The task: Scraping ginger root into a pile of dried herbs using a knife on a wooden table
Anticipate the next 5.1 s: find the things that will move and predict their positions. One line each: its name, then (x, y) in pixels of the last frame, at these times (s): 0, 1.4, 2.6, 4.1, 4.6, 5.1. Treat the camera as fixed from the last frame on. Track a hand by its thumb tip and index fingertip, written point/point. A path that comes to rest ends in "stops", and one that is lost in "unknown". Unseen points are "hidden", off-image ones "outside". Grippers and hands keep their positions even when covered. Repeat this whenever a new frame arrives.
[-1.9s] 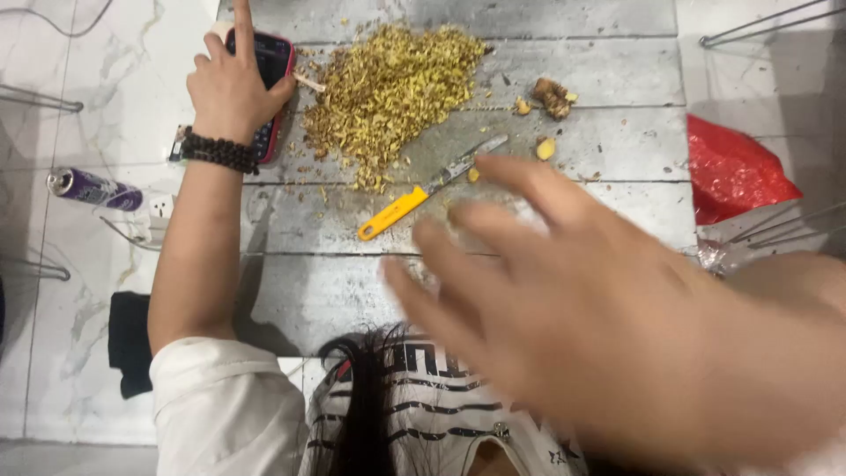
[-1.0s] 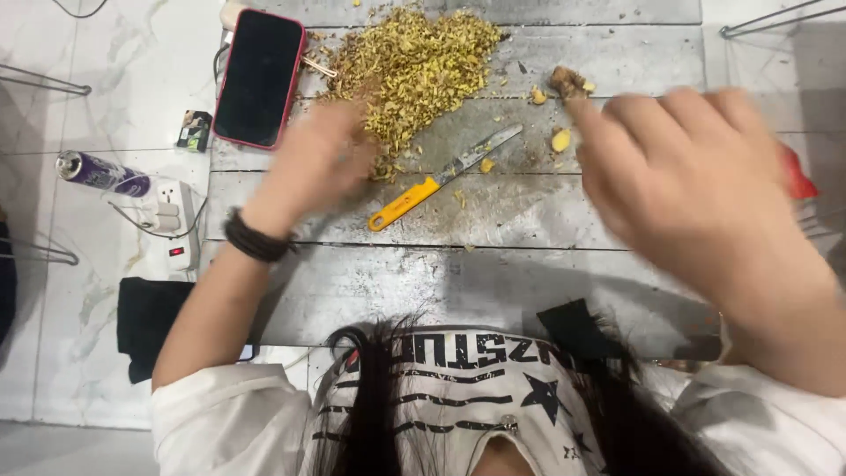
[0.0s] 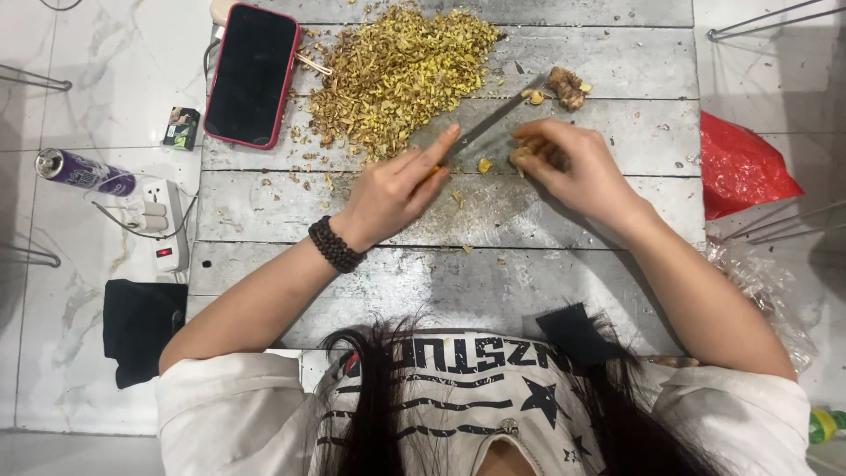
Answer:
knife with yellow handle: (473, 135) (465, 175) (456, 187) (465, 172) stops
small cut piece of ginger: (521, 153) (487, 165) (483, 167) (501, 160) (490, 161) (486, 162)
left hand: (443, 174)/(453, 132) (429, 210)/(464, 178) (443, 214)/(470, 193) (431, 233)/(461, 195) stops
right hand: (516, 165)/(509, 140) (492, 160)/(492, 152) (493, 172)/(495, 164) (504, 162)/(507, 156) (502, 159)/(499, 154) (495, 163)/(493, 161)

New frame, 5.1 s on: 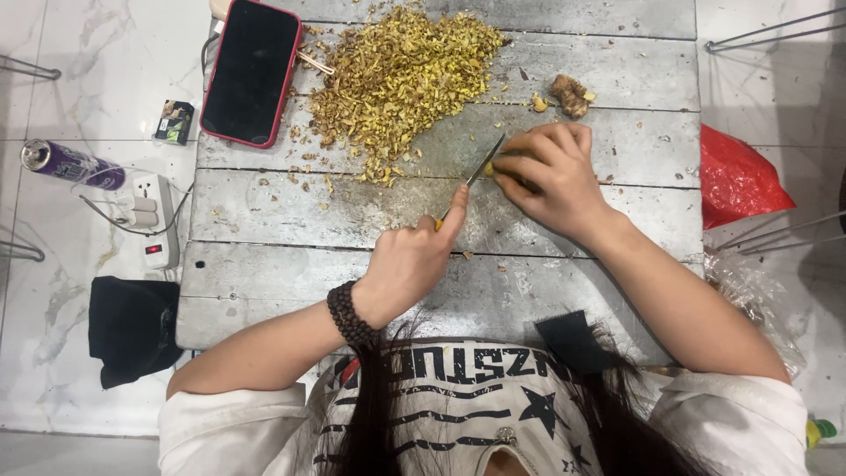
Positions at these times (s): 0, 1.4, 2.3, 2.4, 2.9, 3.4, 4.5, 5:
knife with yellow handle: (473, 177) (471, 177) (460, 189) (457, 189) (443, 173) (444, 172) (458, 173) (471, 175)
left hand: (435, 235)/(463, 197) (447, 229)/(462, 199) (446, 205)/(463, 170) (441, 204)/(458, 170) (423, 207)/(441, 176) (419, 204)/(437, 175) (420, 220)/(441, 179) (431, 227)/(462, 187)
right hand: (500, 169)/(499, 167) (498, 171)/(496, 170) (539, 163)/(521, 137) (533, 161)/(520, 144) (508, 163)/(501, 151) (499, 155)/(495, 155) (491, 170)/(494, 161) (490, 172)/(493, 169)

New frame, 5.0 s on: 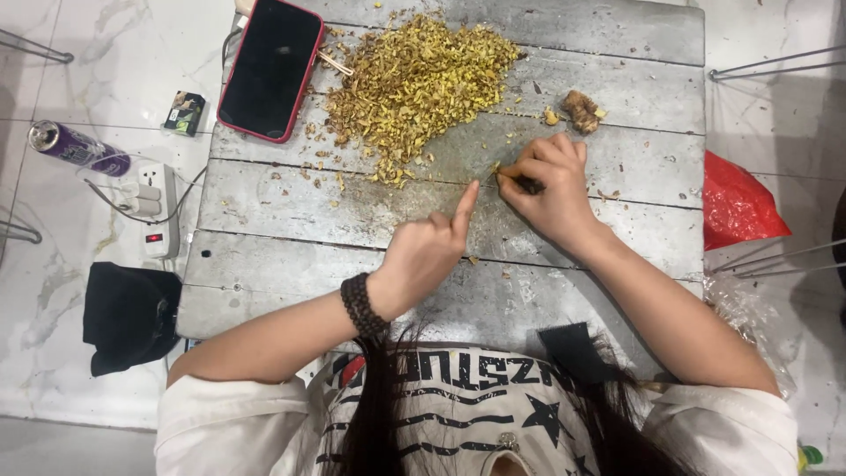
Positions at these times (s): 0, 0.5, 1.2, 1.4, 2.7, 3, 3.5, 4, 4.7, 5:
knife with yellow handle: (484, 180) (487, 176) (490, 176) (492, 176) (493, 176) (494, 177) (494, 182) (479, 173) (512, 217) (487, 169)
small cut piece of ginger: (504, 171) (503, 171) (506, 173) (508, 173) hidden hidden (540, 179) (546, 179) (575, 140) (555, 154)
left hand: (441, 229)/(474, 191) (434, 228)/(473, 188) (440, 230)/(479, 188) (441, 227)/(480, 189) (445, 227)/(481, 188) (444, 228)/(484, 189) (447, 219)/(472, 187) (435, 205)/(458, 176) (451, 232)/(492, 207) (435, 208)/(467, 180)
right hand: (501, 179)/(504, 176) (502, 178)/(504, 175) (503, 180)/(503, 177) (504, 180)/(505, 177) (523, 177)/(519, 156) (519, 181)/(509, 164) (546, 173)/(539, 162) (547, 182)/(546, 162) (575, 144)/(576, 132) (556, 155)/(558, 136)

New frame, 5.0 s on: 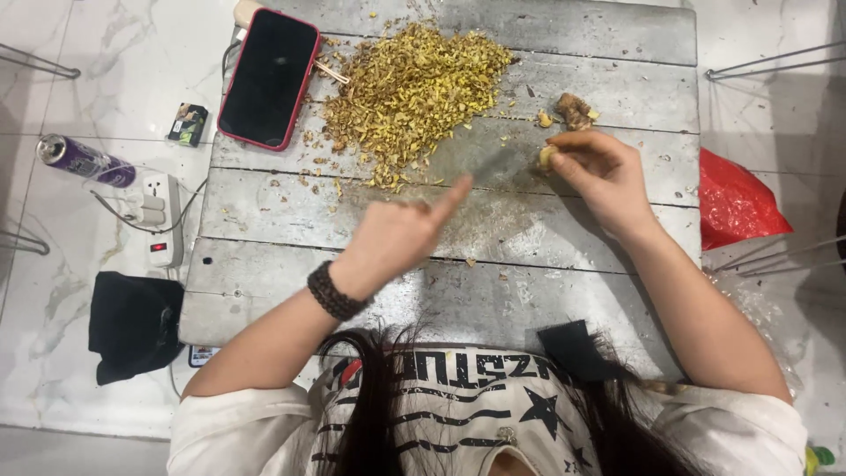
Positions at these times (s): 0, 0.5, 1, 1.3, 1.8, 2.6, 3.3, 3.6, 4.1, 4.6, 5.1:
small cut piece of ginger: (546, 157) (518, 180) (494, 154) (492, 162) (492, 169) (486, 166) (493, 156) (495, 164) (491, 170) (489, 188) (489, 184)
left hand: (429, 213)/(460, 184) (444, 209)/(471, 166) (479, 198)/(493, 137) (474, 202)/(493, 141) (475, 198)/(493, 143) (476, 197)/(490, 145) (469, 194)/(486, 143) (470, 199)/(490, 148) (472, 199)/(493, 147) (470, 188)/(495, 149) (461, 188)/(479, 136)
right hand: (547, 158)/(549, 140) (525, 188)/(518, 170) (501, 162)/(496, 147) (500, 160)/(496, 152) (498, 167)/(495, 155) (490, 164)/(484, 157) (509, 153)/(489, 146) (502, 153)/(491, 160) (494, 162)/(497, 175) (490, 177)/(491, 169) (499, 162)/(494, 153)

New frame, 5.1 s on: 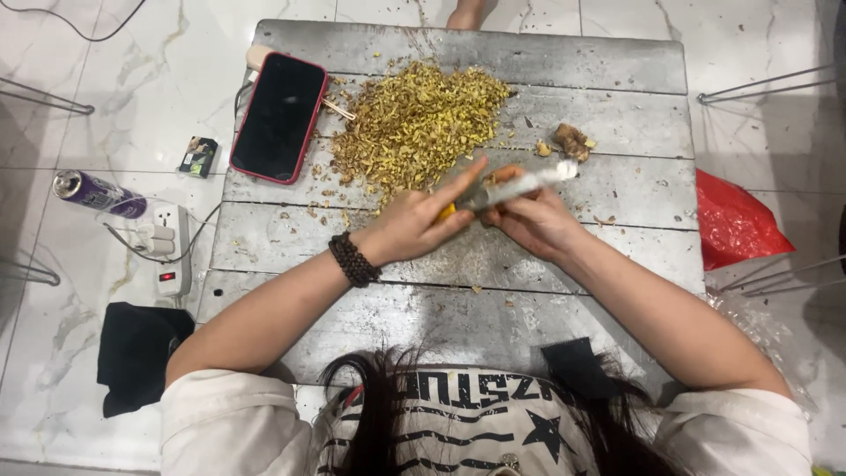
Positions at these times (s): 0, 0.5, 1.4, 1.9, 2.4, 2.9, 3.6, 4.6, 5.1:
knife with yellow handle: (486, 197) (486, 199) (490, 203) (492, 203) (487, 196) (486, 165) (492, 190) (489, 195) (492, 200)
small cut piece of ginger: (492, 212) (491, 208) (490, 192) (490, 193) (488, 194) (489, 193) (489, 206) stops
left hand: (464, 218)/(480, 169) (472, 219)/(492, 172) (474, 220)/(493, 170) (477, 221)/(494, 171) (474, 213)/(493, 172) (463, 201)/(483, 165) (474, 207)/(494, 169) (472, 213)/(493, 176) (478, 221)/(496, 179)
right hand: (501, 191)/(495, 182) (497, 201)/(492, 183) (496, 189)/(493, 187) (497, 187)/(495, 188) (496, 202)/(496, 191) (499, 192)/(494, 184) (495, 203)/(490, 185) stops

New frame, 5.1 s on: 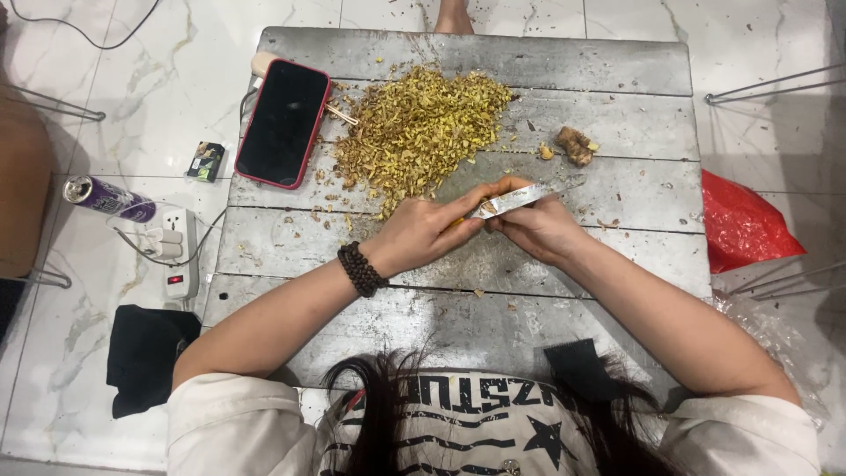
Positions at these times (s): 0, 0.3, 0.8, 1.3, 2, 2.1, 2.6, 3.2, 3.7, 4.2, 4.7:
knife with yellow handle: (492, 206) (489, 193) (488, 210) (488, 211) (492, 205) (492, 205) (497, 209) (498, 205) (500, 213) (501, 215) (488, 188)
small cut piece of ginger: (492, 216) (486, 209) (492, 198) (491, 198) (491, 217) (491, 216) (484, 219) (489, 215) (494, 218) (495, 218) (484, 198)
left hand: (479, 227)/(496, 185) (467, 214)/(486, 173) (473, 223)/(491, 181) (474, 226)/(491, 180) (478, 221)/(496, 185) (476, 223)/(495, 188) (465, 222)/(490, 196) (473, 226)/(485, 174) (478, 232)/(497, 182) (474, 233)/(494, 186) (475, 216)/(492, 171)
right hand: (491, 211)/(492, 197) (497, 206)/(497, 193) (498, 198)/(495, 189) (494, 190)/(492, 189) (492, 210)/(496, 193) (492, 211)/(495, 193) (493, 216)/(492, 205) (500, 206)/(488, 187) (499, 194)/(495, 194) (498, 193)/(494, 192) (493, 207)/(489, 192)

